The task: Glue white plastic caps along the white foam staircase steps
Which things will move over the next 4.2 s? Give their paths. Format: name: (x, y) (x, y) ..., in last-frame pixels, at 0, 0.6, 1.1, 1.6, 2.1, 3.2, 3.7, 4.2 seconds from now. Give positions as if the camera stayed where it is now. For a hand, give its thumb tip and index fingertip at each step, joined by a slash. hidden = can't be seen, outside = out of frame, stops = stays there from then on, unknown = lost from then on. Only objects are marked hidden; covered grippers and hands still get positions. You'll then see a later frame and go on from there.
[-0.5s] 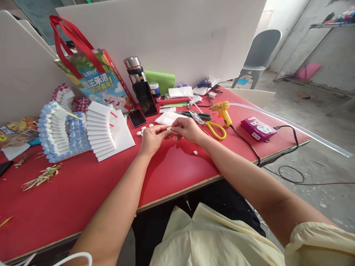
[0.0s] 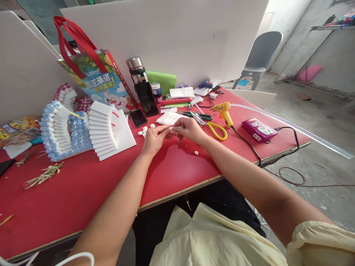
right hand: (172, 129)/(175, 130) (178, 118)/(172, 125) (172, 124)/(173, 127) (171, 129)/(174, 128) (173, 128)/(176, 130) (174, 125)/(172, 128) (174, 125)/(175, 128) (173, 128)/(178, 128)

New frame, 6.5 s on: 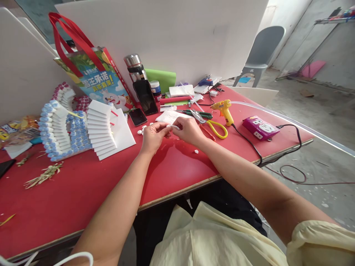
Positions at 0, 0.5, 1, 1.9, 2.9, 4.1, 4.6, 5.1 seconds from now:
right hand: (173, 128)/(176, 130) (172, 128)/(174, 131) (172, 130)/(174, 132) (171, 125)/(172, 130) (173, 129)/(174, 132) (173, 115)/(175, 128) (171, 126)/(175, 129) (168, 129)/(174, 131)

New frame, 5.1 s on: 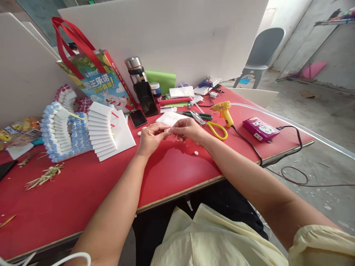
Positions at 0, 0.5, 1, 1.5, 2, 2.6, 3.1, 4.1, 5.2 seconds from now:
small white tissue wad: (169, 130) (168, 130) (168, 130) (167, 131) (167, 132) (167, 127) (162, 131) (166, 128) (169, 128)
left hand: (173, 132)/(172, 128) (172, 132)/(172, 129) (172, 131)/(171, 128) (173, 132)/(171, 129) (173, 133)/(169, 132) (170, 129)/(170, 126) (162, 132)/(165, 127) (168, 129)/(169, 124) (171, 130)/(174, 125)

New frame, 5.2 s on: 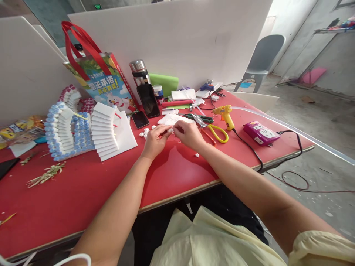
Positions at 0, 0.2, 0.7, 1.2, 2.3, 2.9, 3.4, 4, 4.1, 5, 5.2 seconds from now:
small white tissue wad: (171, 129) (170, 130) (170, 130) (170, 130) (164, 134) (168, 139) (173, 132) stops
left hand: (174, 132)/(176, 127) (174, 132)/(175, 128) (172, 130)/(174, 129) (172, 131)/(173, 128) (164, 135)/(167, 136) (168, 139)/(169, 139) (173, 133)/(173, 132) (176, 133)/(174, 132) stops
right hand: (175, 130)/(176, 133) (175, 130)/(175, 133) (175, 131)/(176, 133) (172, 131)/(174, 130) (174, 131)/(166, 124) (169, 137)/(171, 138) (177, 115)/(178, 125) (174, 132)/(175, 133) (174, 131)/(174, 133) (172, 132)/(176, 133) (172, 133)/(176, 133)

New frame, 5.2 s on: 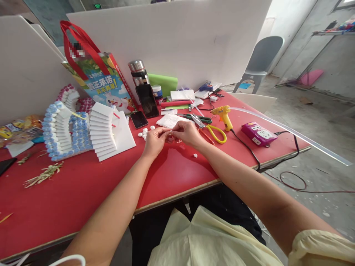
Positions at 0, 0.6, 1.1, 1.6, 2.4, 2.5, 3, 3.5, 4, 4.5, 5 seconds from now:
small white tissue wad: (170, 132) (169, 129) (170, 129) (166, 128) (162, 128) (162, 129) (160, 127) (164, 128) stops
yellow hot glue gun: (224, 115) (224, 115) (224, 115) (224, 115) (226, 104) (226, 103) (192, 115) (187, 123) stops
left hand: (173, 131)/(173, 129) (171, 129)/(173, 127) (173, 130)/(173, 129) (167, 126)/(166, 127) (160, 126)/(162, 129) (160, 126)/(162, 129) (161, 126)/(162, 128) (165, 127)/(165, 130) stops
right hand: (170, 133)/(174, 133) (169, 130)/(174, 130) (173, 130)/(175, 132) (197, 128)/(200, 134) unknown

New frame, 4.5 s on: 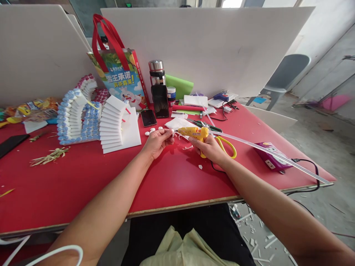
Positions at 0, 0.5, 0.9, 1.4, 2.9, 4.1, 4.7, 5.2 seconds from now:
yellow hot glue gun: (197, 134) (198, 134) (200, 132) (199, 132) (200, 132) (235, 122) stops
right hand: (189, 138)/(199, 149) (190, 138)/(199, 149) (190, 136)/(200, 147) (191, 136)/(198, 145) (191, 137)/(198, 147) (227, 122)/(230, 131) (231, 138)/(235, 140) (204, 136)/(202, 134)

